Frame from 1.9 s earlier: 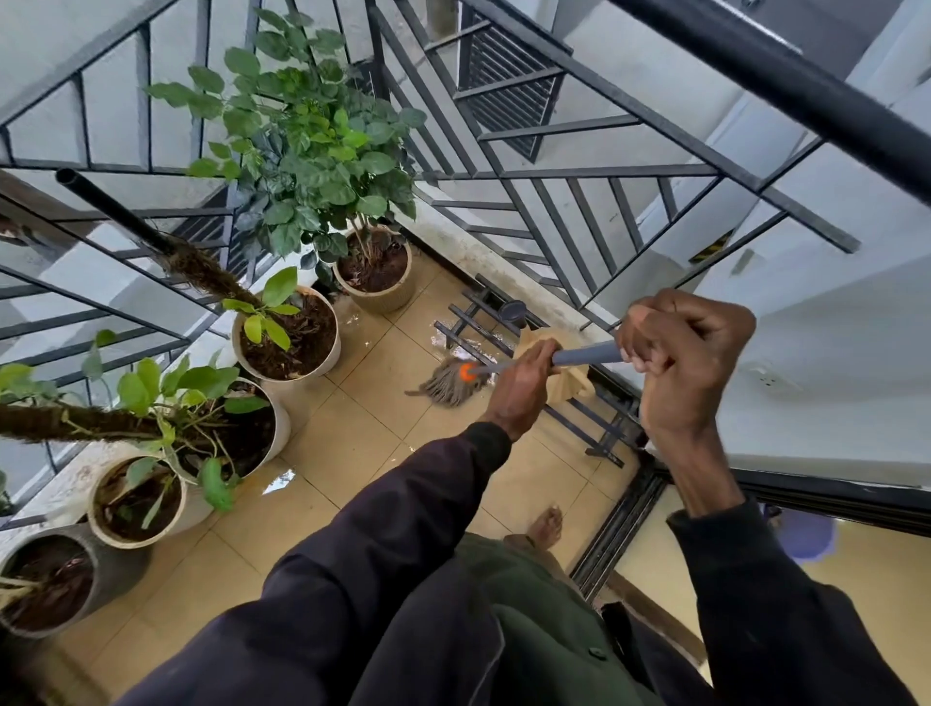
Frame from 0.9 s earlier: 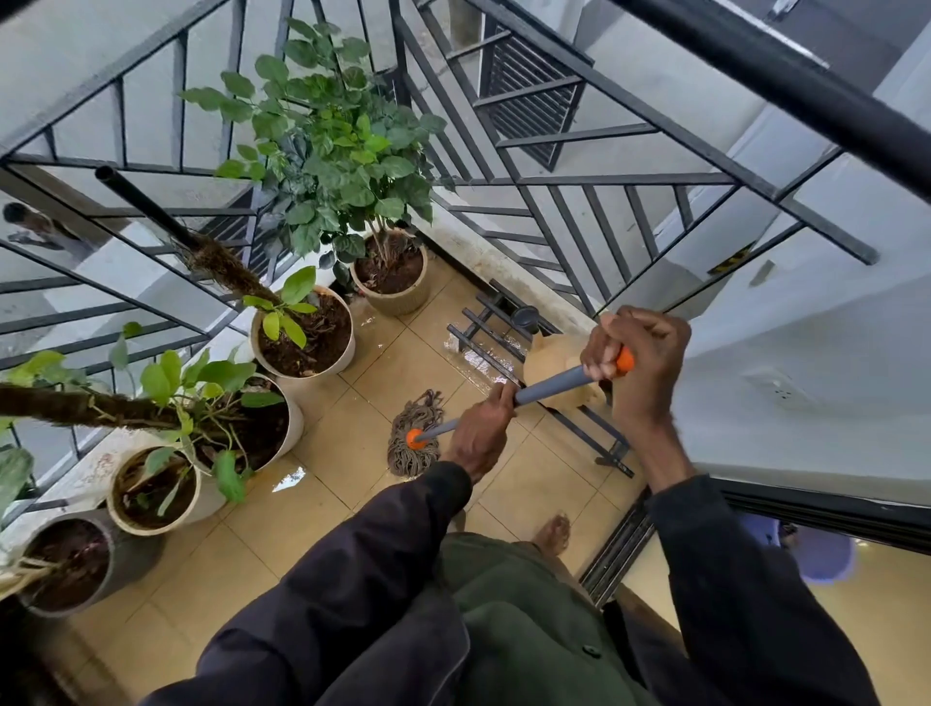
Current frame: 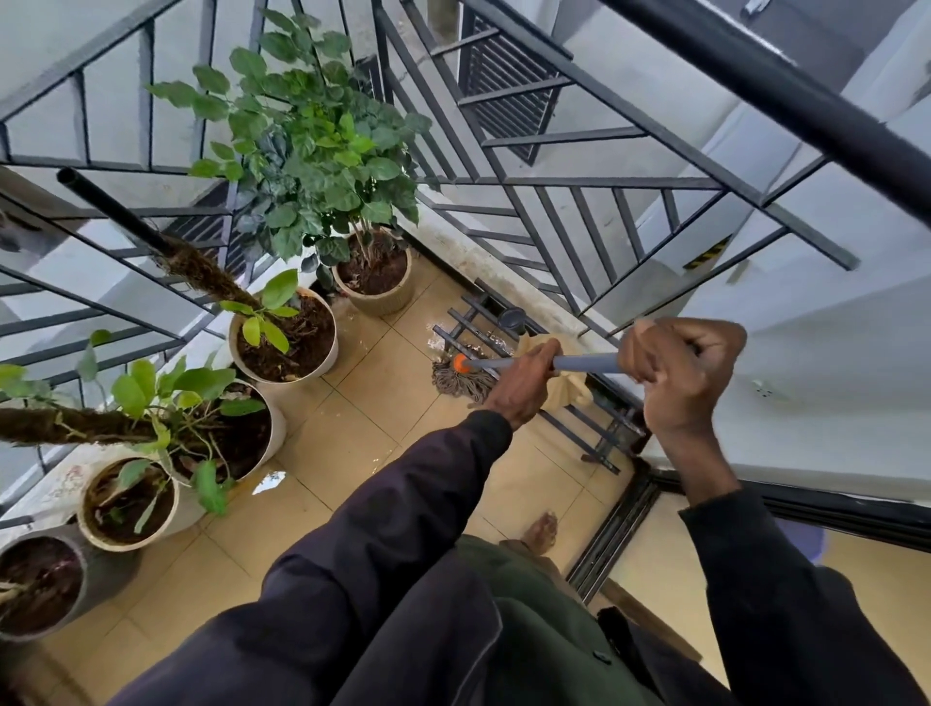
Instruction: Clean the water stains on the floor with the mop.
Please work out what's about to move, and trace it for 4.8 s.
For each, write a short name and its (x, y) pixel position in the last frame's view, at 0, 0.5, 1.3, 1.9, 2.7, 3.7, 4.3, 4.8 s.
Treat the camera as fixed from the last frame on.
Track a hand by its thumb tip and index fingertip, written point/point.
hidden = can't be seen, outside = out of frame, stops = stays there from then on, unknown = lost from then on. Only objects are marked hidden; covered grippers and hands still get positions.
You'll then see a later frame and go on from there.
string mop with grey handle and orange collar: (561, 362) (513, 384) (531, 367) (469, 378) (477, 238) (490, 151) (496, 134) (486, 155)
left hand: (545, 370)/(557, 367) (503, 395)/(508, 381) (517, 367)/(530, 365) (455, 394)/(466, 380) (482, 276)/(479, 257) (460, 224)/(473, 193) (485, 182)/(491, 170) (472, 207)/(478, 199)
right hand: (632, 316)/(642, 362) (563, 306)/(592, 352) (579, 324)/(589, 373) (526, 313)/(545, 351) (512, 150)/(524, 167) outside (522, 43)/(539, 39) (516, 28)/(545, 31)

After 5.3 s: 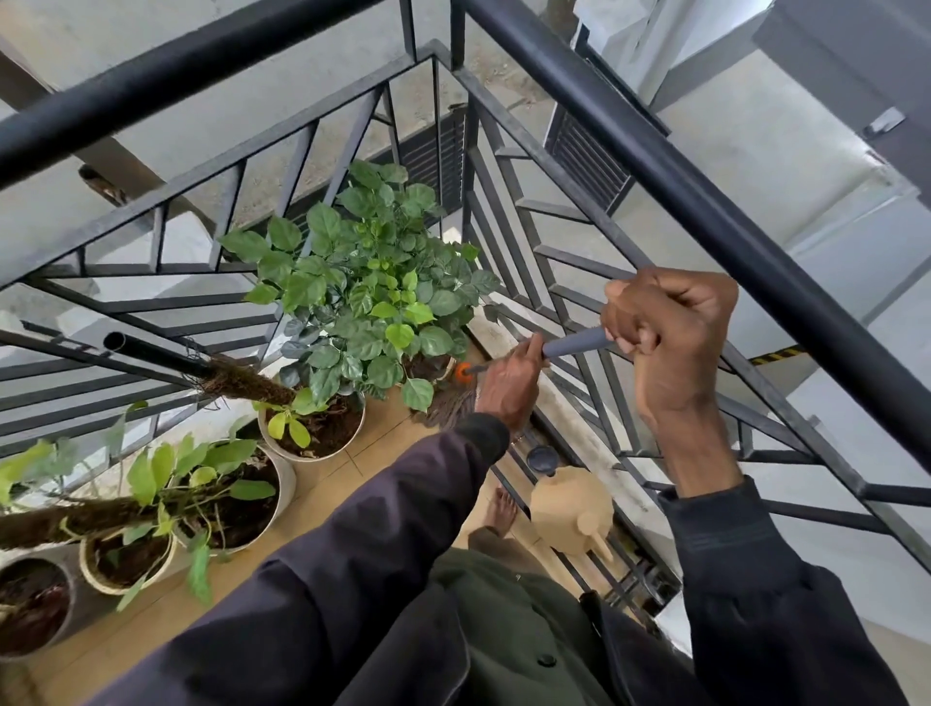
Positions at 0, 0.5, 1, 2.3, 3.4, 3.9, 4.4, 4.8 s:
string mop with grey handle and orange collar: (551, 348) (551, 340) (575, 352) (589, 394) (578, 356) (560, 400) (590, 354) (591, 360)
left hand: (518, 367)/(536, 356) (540, 359)/(542, 349) (575, 356)/(567, 353) (571, 392)/(574, 390) (568, 364)/(565, 360) (547, 408)/(546, 401) (578, 361)/(581, 353) (583, 361)/(580, 361)
right hand: (600, 289)/(627, 338) (602, 296)/(608, 342) (648, 288)/(656, 330) (696, 308)/(724, 365) (662, 263)/(689, 292) (645, 312)/(671, 347) (660, 291)/(663, 333) (666, 291)/(690, 329)

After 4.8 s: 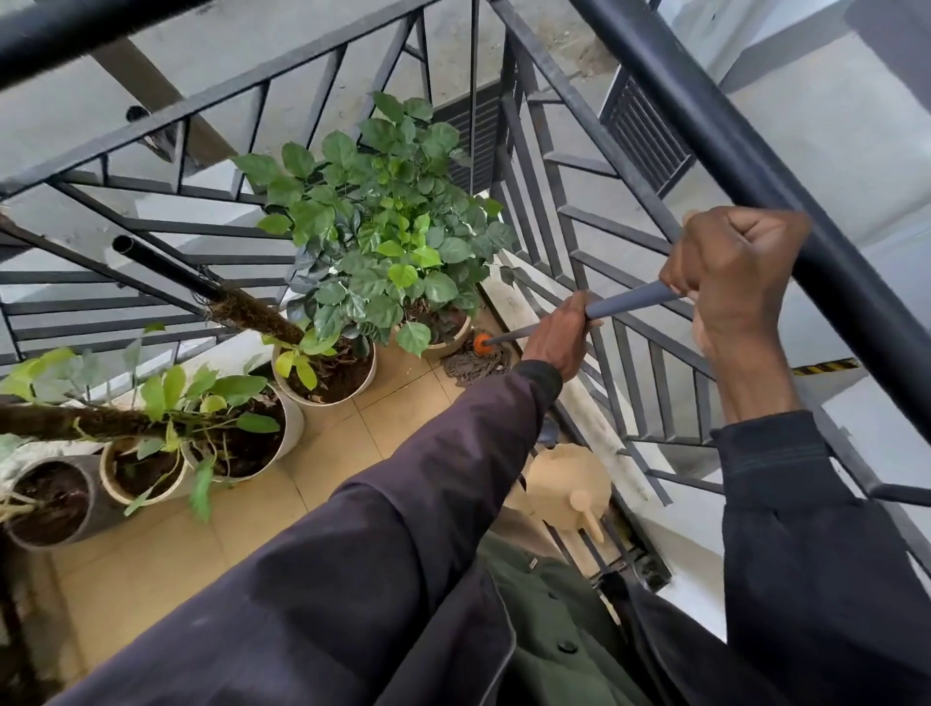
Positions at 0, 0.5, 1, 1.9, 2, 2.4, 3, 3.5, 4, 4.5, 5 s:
string mop with grey handle and orange collar: (594, 310) (467, 389) (378, 398) (368, 346) (374, 352) (386, 422) (373, 358) (359, 321) (366, 383) (359, 426) (368, 360)
left hand: (590, 320)/(586, 319) (477, 392)/(474, 386) (410, 399)/(412, 382) (393, 350)/(397, 341) (396, 356)/(401, 345) (405, 422)/(408, 417) (401, 364)/(405, 355) (388, 325)/(386, 325) (391, 379)/(391, 370) (384, 423)/(388, 415) (391, 367)/(396, 352)
right hand: (678, 227)/(695, 264) (523, 313)/(545, 358) (383, 313)/(381, 378) (370, 286)/(376, 322) (378, 288)/(387, 319) (413, 328)/(409, 372) (375, 294)/(366, 332) (351, 245)/(356, 282) (364, 296)/(360, 334) (377, 354)/(369, 391) (355, 320)/(364, 353)

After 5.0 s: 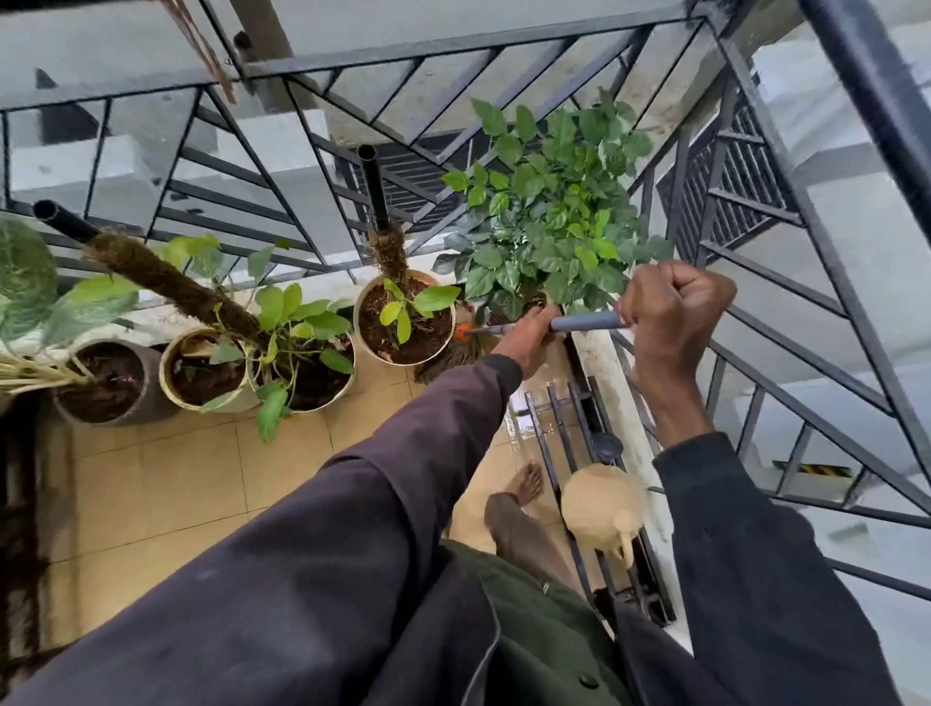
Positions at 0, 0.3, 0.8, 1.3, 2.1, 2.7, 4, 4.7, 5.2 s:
string mop with grey handle and orange collar: (560, 323) (560, 294) (486, 365) (408, 364) (363, 339) (369, 386) (397, 473) (424, 451) (334, 475)
left hand: (541, 339)/(548, 327) (555, 305)/(548, 302) (479, 376)/(479, 368) (421, 368)/(417, 361) (382, 343)/(380, 342) (398, 380)/(389, 382) (400, 466)/(396, 461) (421, 448)/(429, 430) (349, 466)/(365, 442)
right hand: (629, 279)/(630, 310) (635, 204)/(639, 227) (554, 276)/(565, 305) (419, 297)/(443, 343) (343, 239)/(356, 276) (360, 323)/(392, 360) (454, 429)/(475, 465) (487, 425)/(493, 466) (354, 441)/(360, 500)

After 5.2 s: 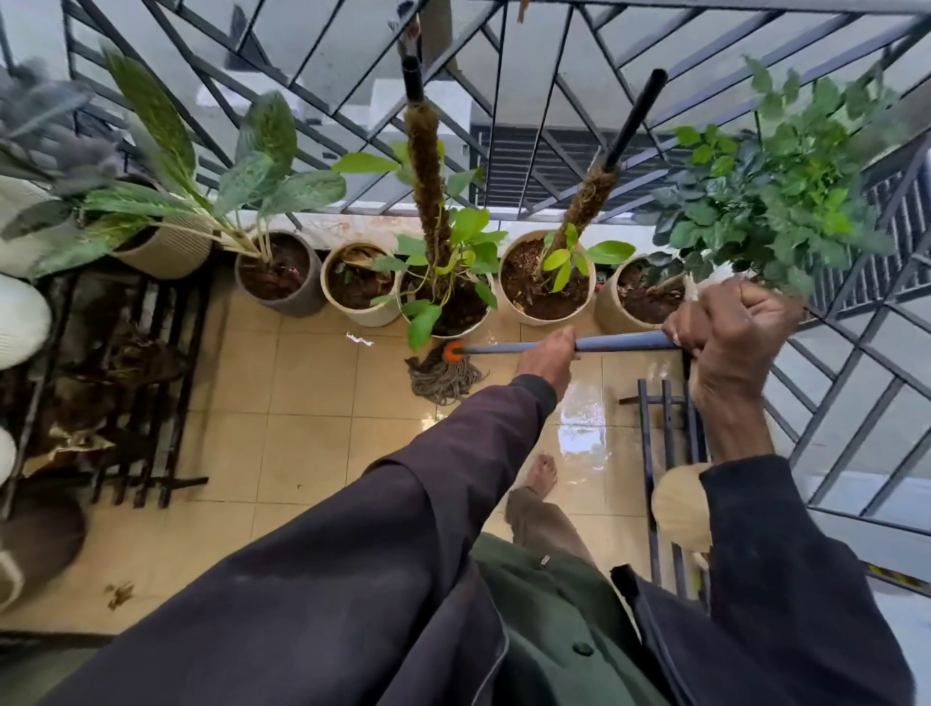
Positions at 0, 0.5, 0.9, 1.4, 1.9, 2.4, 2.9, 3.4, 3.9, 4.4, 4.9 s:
string mop with grey handle and orange collar: (582, 344) (421, 361) (364, 348) (361, 330) (371, 352) (358, 345) (401, 313) (382, 349) (373, 327) (381, 285) (393, 317)
left hand: (551, 359)/(568, 343) (426, 369)/(432, 350) (386, 360)/(396, 345) (390, 343)/(395, 333) (387, 361)/(395, 353) (380, 359)/(387, 344) (419, 327)/(422, 322) (390, 368)/(398, 354) (390, 345)/(401, 329) (406, 305)/(410, 295) (391, 335)/(404, 315)
right hand: (687, 285)/(712, 322) (461, 314)/(464, 353) (348, 281)/(359, 338) (344, 294)/(347, 344) (412, 277)/(403, 307) (392, 267)/(386, 304) (429, 262)/(421, 292) (432, 259)/(428, 280) (422, 217)/(407, 251) (382, 212)/(384, 245) (448, 240)/(448, 256)

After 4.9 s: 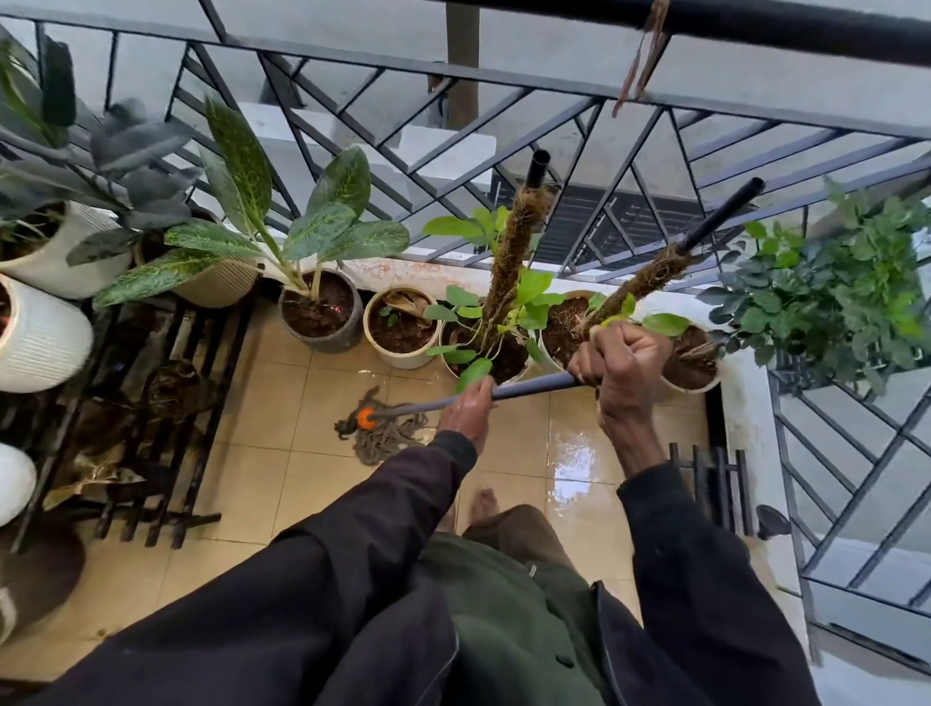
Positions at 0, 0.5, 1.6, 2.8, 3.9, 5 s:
string mop with grey handle and orange collar: (500, 392) (537, 367) (374, 414) (304, 308) (248, 294) (249, 330)
left hand: (478, 402)/(489, 382) (515, 379)/(519, 364) (361, 424)/(380, 404) (340, 328)/(342, 322) (297, 317)/(303, 302) (293, 355)/(298, 347)
right hand: (586, 332)/(604, 356) (625, 285)/(639, 326) (432, 381)/(429, 411) (284, 241)/(290, 284) (198, 174)/(192, 216) (229, 205)/(209, 227)

